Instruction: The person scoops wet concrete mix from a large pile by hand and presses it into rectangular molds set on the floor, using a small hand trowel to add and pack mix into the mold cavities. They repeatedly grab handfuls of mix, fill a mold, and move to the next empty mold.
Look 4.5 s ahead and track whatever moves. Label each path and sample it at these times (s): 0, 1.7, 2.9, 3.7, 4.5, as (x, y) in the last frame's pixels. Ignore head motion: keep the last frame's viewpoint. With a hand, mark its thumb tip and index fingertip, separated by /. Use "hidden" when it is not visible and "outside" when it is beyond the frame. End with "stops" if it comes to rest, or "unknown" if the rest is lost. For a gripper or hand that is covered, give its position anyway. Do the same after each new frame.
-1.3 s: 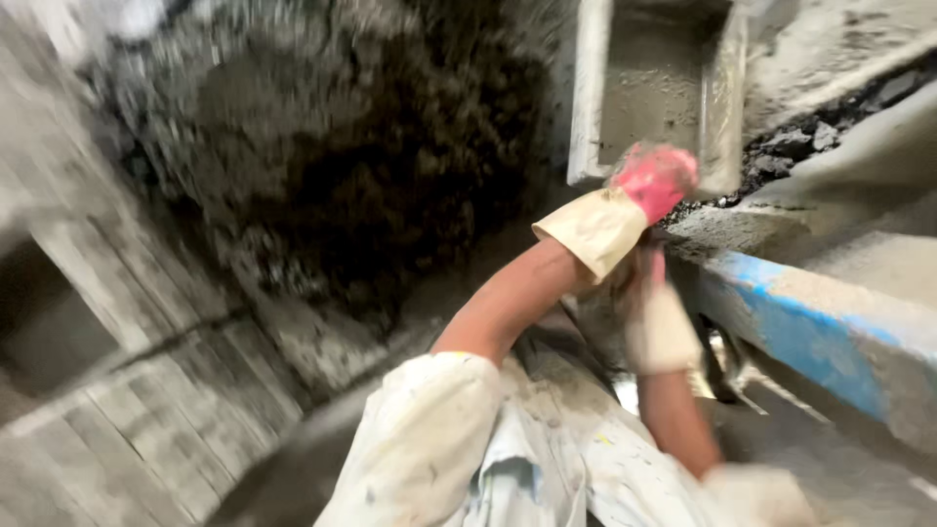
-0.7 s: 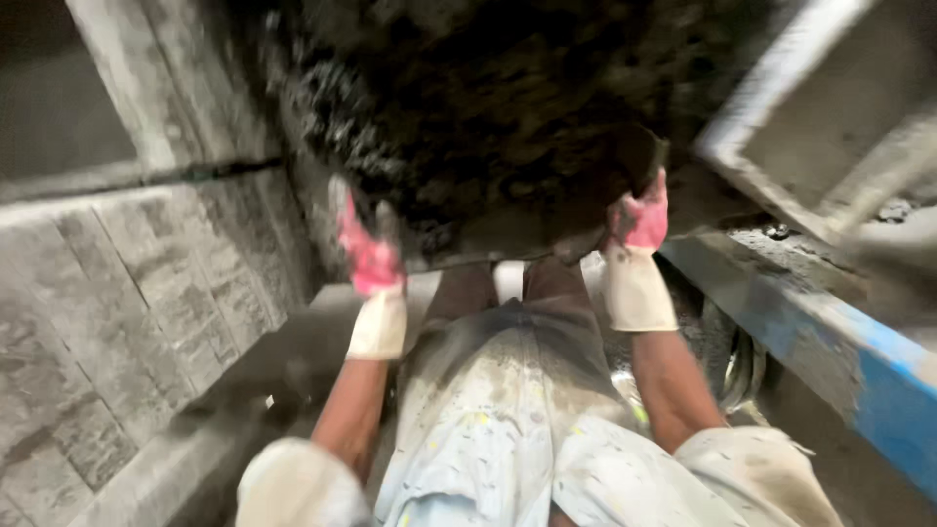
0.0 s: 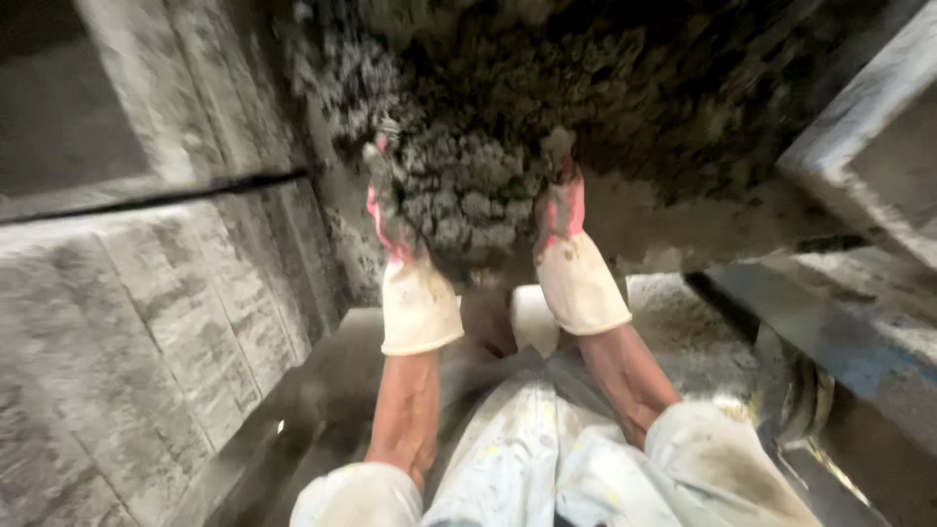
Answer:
half-round metal hand trowel: (556, 154) (857, 61) hidden outside outside
left hand: (383, 170)/(385, 133) (462, 207)/(424, 200) (675, 106)/(676, 58) outside outside
right hand: (552, 155)/(554, 123) outside (785, 143)/(771, 124) outside outside

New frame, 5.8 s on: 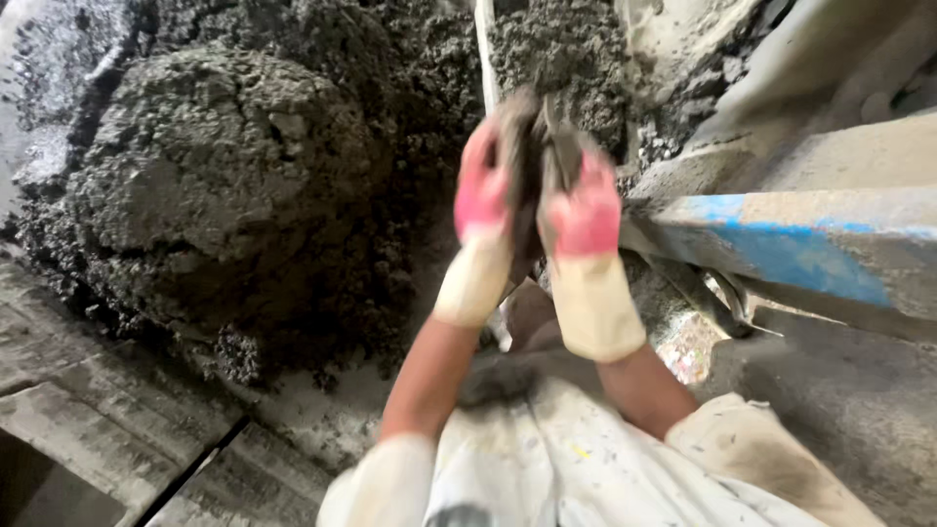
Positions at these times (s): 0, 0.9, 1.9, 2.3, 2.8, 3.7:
half-round metal hand trowel: (553, 146) (673, 197) (603, 261) (564, 222) (669, 94) (536, 179)
left hand: (510, 140)/(506, 114) (564, 54)/(562, 15) (473, 154)/(467, 133) (515, 147)/(493, 121) outside outside
right hand: (541, 177)/(558, 144) (682, 185)/(715, 186) (644, 245)/(640, 229) (604, 190)/(596, 184) (682, 93)/(679, 82) (488, 151)/(484, 143)

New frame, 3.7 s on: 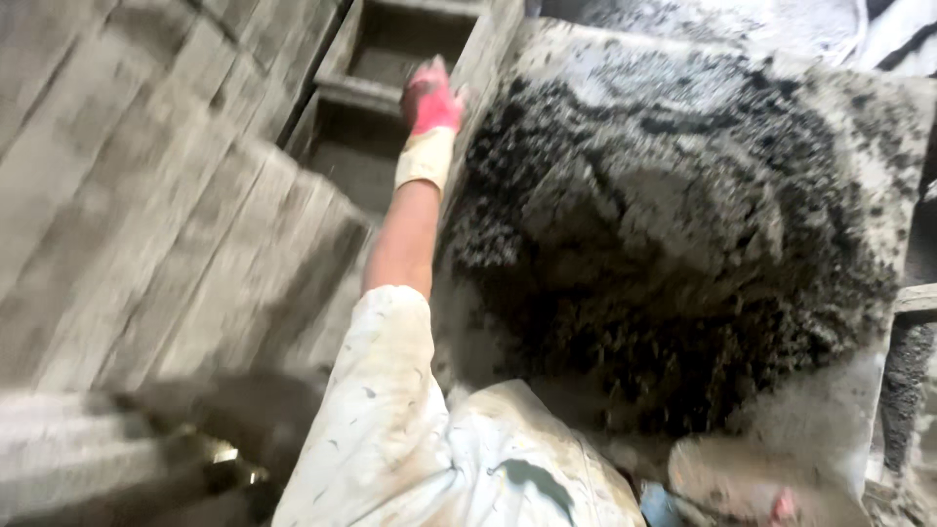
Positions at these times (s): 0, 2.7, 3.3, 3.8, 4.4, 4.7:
half-round metal hand trowel: (754, 476) (695, 390) (555, 302) (655, 328) (813, 368) (760, 287)
left hand: (478, 80)/(446, 54) (527, 346)/(507, 327) (486, 288)/(495, 273) (819, 424)/(860, 406) (559, 290)/(552, 251) (581, 177)/(574, 137)
right hand: (756, 419)/(757, 411) (701, 383)/(705, 379) (547, 316)/(557, 292) outside (906, 374)/outside (799, 261)/(852, 268)

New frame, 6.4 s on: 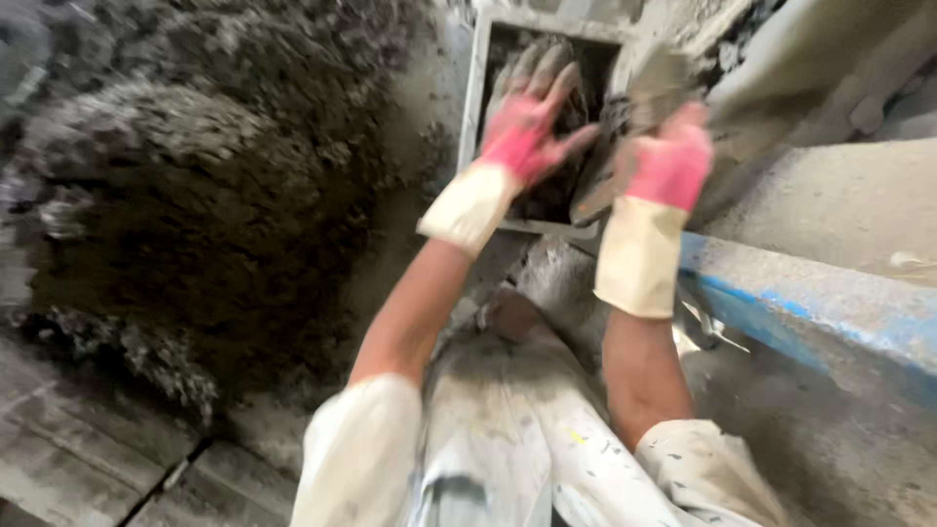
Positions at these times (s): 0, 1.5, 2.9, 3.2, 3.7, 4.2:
half-round metal hand trowel: (632, 132) (337, 348) (625, 152) (633, 198) (661, 213) (632, 315)
left hand: (584, 123)/(563, 61) (258, 375)/(239, 373) (592, 133)/(590, 74) (552, 82)/(587, 38) (536, 191)/(530, 150) (552, 60)/(537, 12)
right hand: (636, 109)/(653, 111) (315, 345)/(326, 339) (623, 144)/(633, 141) (660, 212)/(684, 188) (680, 241)/(701, 220) (665, 334)/(676, 319)

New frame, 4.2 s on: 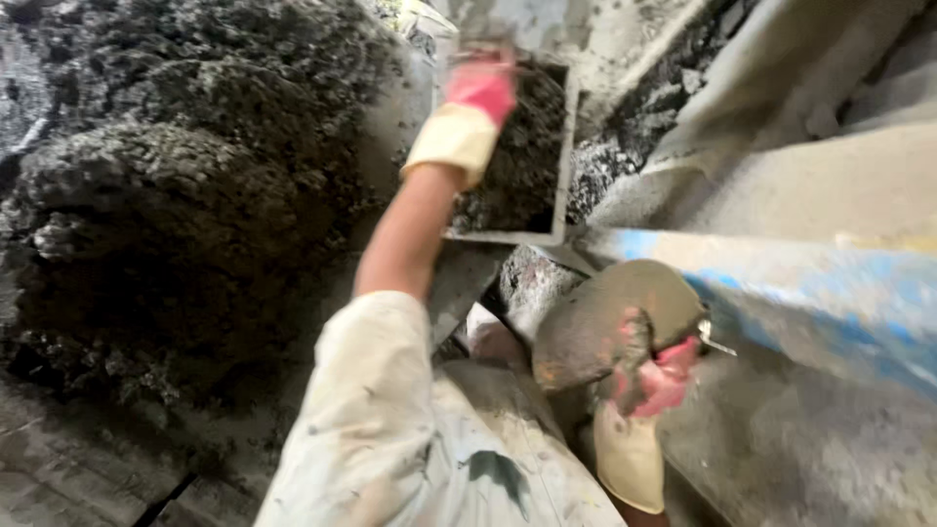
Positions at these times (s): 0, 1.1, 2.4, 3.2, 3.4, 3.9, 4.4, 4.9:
half-round metal hand trowel: (615, 319) outside (440, 197) (505, 244) (529, 261) (573, 293) (265, 166) (292, 204)
rectangular gray mold: (505, 146) outside hidden hidden hidden hidden hidden hidden
rectangular gray mold: hidden hidden hidden (59, 423) (382, 176) (478, 96) (481, 106) (481, 106)
left hand: (514, 83)/(497, 42) outside (0, 487)/outside (272, 486)/(260, 468) (455, 310)/(462, 309) (474, 210)/(486, 198) (180, 379)/(160, 374) (186, 374)/(173, 341)
right hand: (648, 336)/(658, 320) outside (448, 167)/(456, 163) (375, 426)/(373, 421) (437, 236)/(431, 233) (583, 273)/(589, 261) (257, 147)/(232, 135) (298, 218)/(291, 207)

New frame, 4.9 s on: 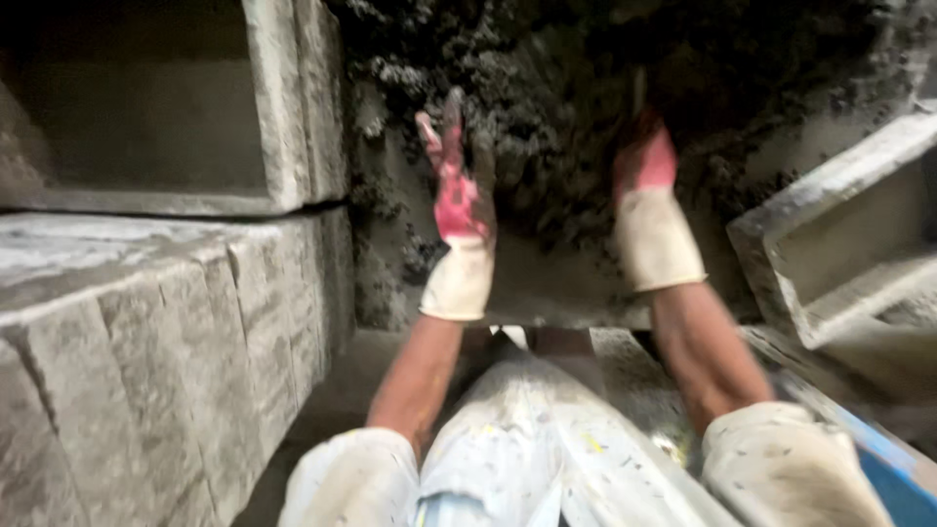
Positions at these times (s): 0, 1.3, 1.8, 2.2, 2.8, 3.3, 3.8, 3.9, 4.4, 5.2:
half-round metal hand trowel: (638, 110) hidden (822, 161) (774, 143) (691, 111) (776, 258) (848, 382) (817, 374) (787, 388) (515, 270)
left hand: (443, 152)/(443, 99) (855, 212)/(837, 194) (509, 270)/(466, 236) outside (690, 72)/(710, 75) (935, 202)/outside (894, 257)/outside (916, 216)/outside (844, 320)/(887, 274) (404, 243)/(389, 222)
right hand: (624, 125)/(631, 110) (881, 238)/(884, 232) (901, 170)/(916, 147) unknown

